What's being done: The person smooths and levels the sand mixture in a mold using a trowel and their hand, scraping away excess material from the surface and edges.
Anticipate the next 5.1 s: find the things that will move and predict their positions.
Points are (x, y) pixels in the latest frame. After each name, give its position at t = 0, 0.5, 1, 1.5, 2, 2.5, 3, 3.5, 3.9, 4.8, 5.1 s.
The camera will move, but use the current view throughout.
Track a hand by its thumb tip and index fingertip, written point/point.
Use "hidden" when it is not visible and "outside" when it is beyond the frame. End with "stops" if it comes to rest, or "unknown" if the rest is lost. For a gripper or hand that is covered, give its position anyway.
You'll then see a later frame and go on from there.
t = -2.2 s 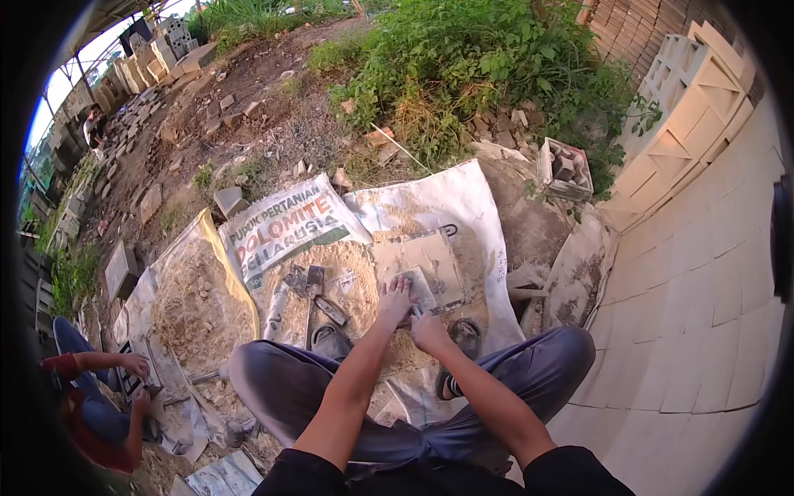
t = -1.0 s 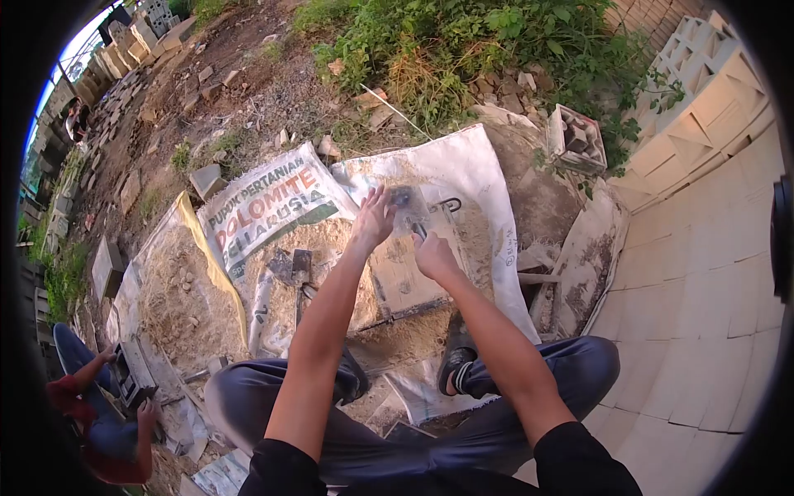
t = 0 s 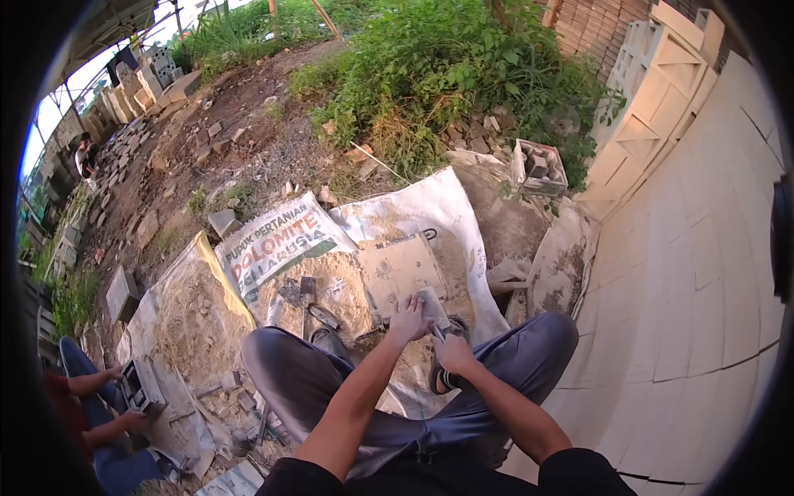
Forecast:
square metal trowel with dark handle: (429, 312) (371, 262) (390, 310) (418, 316) (420, 255) (437, 303) (408, 339) (408, 308) (457, 296) (381, 285) (390, 312)
left hand: (433, 321)/(419, 298) (376, 271)/(361, 249) (396, 320)/(380, 297) (420, 321)/(408, 298) (422, 261)/(412, 240) (441, 311)/(431, 288) (414, 348)/(397, 323) (417, 320)/(394, 298) (473, 307)/(446, 289) (388, 294)/(376, 274) (395, 320)/(382, 298)
right hand: (431, 342)/(444, 345) (371, 284)/(385, 290) (391, 344)/(405, 345) (419, 343)/(431, 351) (422, 275)/(430, 287) (440, 326)/(450, 335) (419, 361)/(431, 366) (430, 327)/(445, 329) (479, 304)/(498, 302) (382, 319)/(391, 295) (393, 341)/(400, 323)

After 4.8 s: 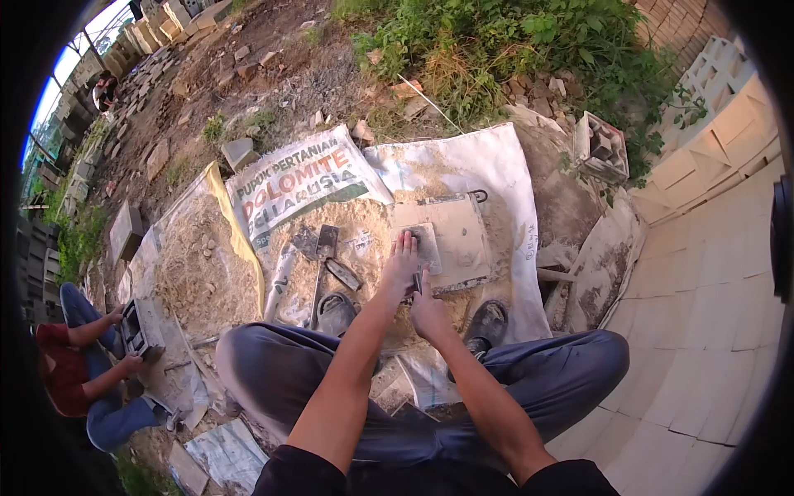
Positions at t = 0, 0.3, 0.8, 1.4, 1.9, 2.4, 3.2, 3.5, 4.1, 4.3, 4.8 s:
square metal trowel with dark handle: (418, 253) (425, 290) (416, 259) (413, 239) (413, 219) (422, 280) (436, 230) (438, 234) (457, 306) (463, 320) (474, 226)
left hand: (423, 264)/(413, 237) (427, 297)/(417, 268) (411, 273)/(409, 244) (417, 258)/(409, 226) (405, 234)/(407, 204) (415, 297)/(414, 263) (447, 247)/(435, 214) (449, 245)/(435, 216) (468, 318)/(451, 288) (474, 328)/(456, 298) (481, 234)/(472, 209)
right hand: (415, 299)/(430, 270) (426, 331)/(437, 309) (413, 304)/(424, 286) (412, 278)/(424, 259) (415, 249)/(424, 237) (420, 321)/(435, 302) (439, 270)/(454, 255) (439, 272)/(452, 272) (458, 345)/(473, 342) (466, 355)/(480, 354) (480, 255)/(489, 264)

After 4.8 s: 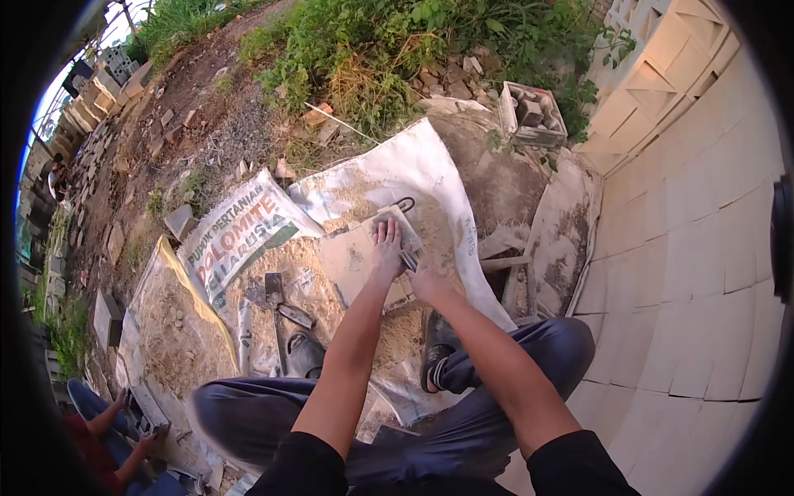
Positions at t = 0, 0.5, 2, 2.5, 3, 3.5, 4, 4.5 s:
square metal trowel with dark handle: (398, 241) (430, 310) (339, 243) (366, 239) (427, 218) (464, 218) (402, 261) (406, 286)
left hand: (410, 245)/(396, 222) (440, 315)/(426, 289) (339, 283)/(328, 265) (337, 303)/(334, 301) (370, 243)/(373, 250) (426, 265)/(420, 243) (376, 265)/(362, 240) (409, 294)/(401, 269)
right hand: (406, 270)/(421, 275) (435, 351)/(454, 346) (359, 285)/(362, 299) (381, 281)/(378, 294) (435, 260)/(423, 275) (462, 258)/(449, 271) (426, 300)/(435, 308) (430, 319)/(441, 319)

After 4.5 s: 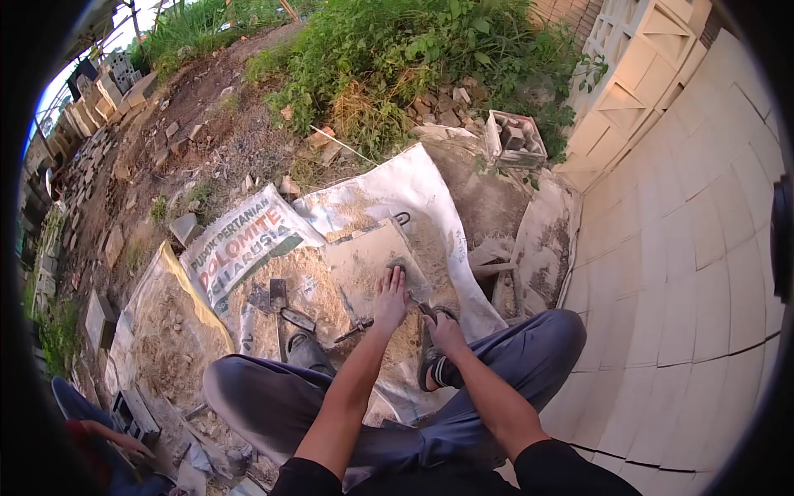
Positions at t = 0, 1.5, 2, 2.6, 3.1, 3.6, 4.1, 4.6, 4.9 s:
square metal trowel with dark handle: (406, 285) (413, 298) (394, 242) (414, 280) (430, 316) (417, 283) (398, 239) (403, 268) (419, 306)
left hand: (409, 293)/(401, 271) (406, 308)/(408, 285) (394, 251)/(390, 231) (414, 284)/(407, 268) (430, 319)/(421, 301) unknown
right hand: (429, 312)/(438, 314) (420, 326)/(433, 336) (405, 263)/(417, 278) (425, 305)/(436, 318) (441, 340)/(456, 355) (429, 309)/(440, 322) (403, 257)/(416, 273) (409, 289)/(421, 307) (425, 335)/(438, 345)

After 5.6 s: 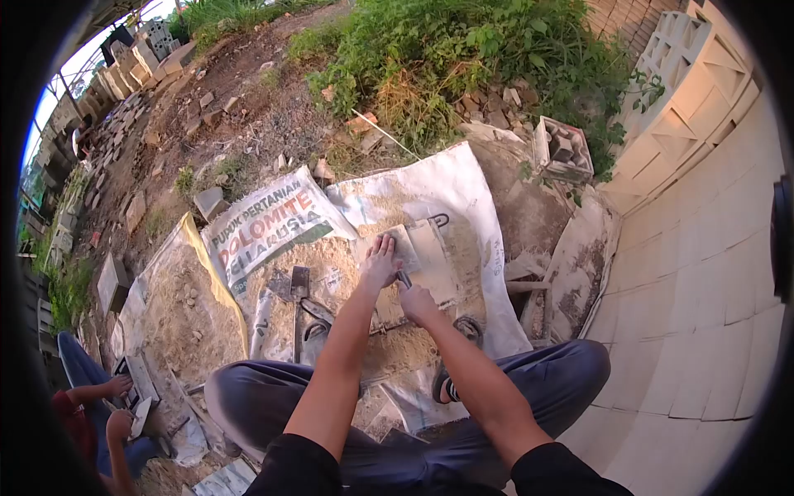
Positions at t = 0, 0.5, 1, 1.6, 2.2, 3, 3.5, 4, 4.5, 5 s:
square metal trowel with dark handle: (396, 254) (412, 315) (395, 304) (382, 302) (411, 356) (432, 296) (447, 358) (412, 301) (408, 324) (442, 308)
left hand: (402, 260)/(392, 237) (418, 322)/(407, 296) (400, 308)/(389, 282) unknown
right hand: (398, 281)/(409, 299) (418, 347)/(427, 359) (399, 347)/(415, 357) (386, 341)/(399, 350) (416, 398)/(434, 399) (432, 330)/(442, 342) (444, 390)/(449, 388) (424, 345)/(432, 350) (418, 364)/(427, 370) (452, 346)/(454, 358)

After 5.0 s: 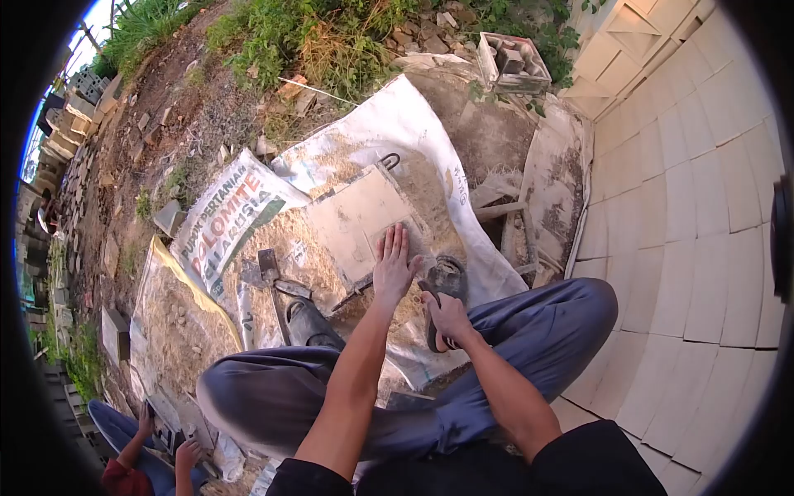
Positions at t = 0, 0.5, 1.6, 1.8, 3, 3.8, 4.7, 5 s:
square metal trowel with dark handle: (407, 254) (392, 183) (407, 249) (364, 196) (354, 249) (386, 286) (329, 249) (359, 294)
left hand: (420, 257)/(403, 229) (399, 183)/(384, 159) (418, 252)/(395, 225) (378, 201)/(360, 176) (374, 237)/(348, 212) (399, 296)/(377, 265) (344, 257)/(327, 229) unknown
right hand: (427, 294)/(434, 305) (405, 204)/(419, 221) (423, 277)/(439, 302) (378, 223)/(395, 244) (369, 288)/(389, 312) (401, 317)/(415, 321) (338, 281)/(356, 292) (371, 328)/(386, 343)

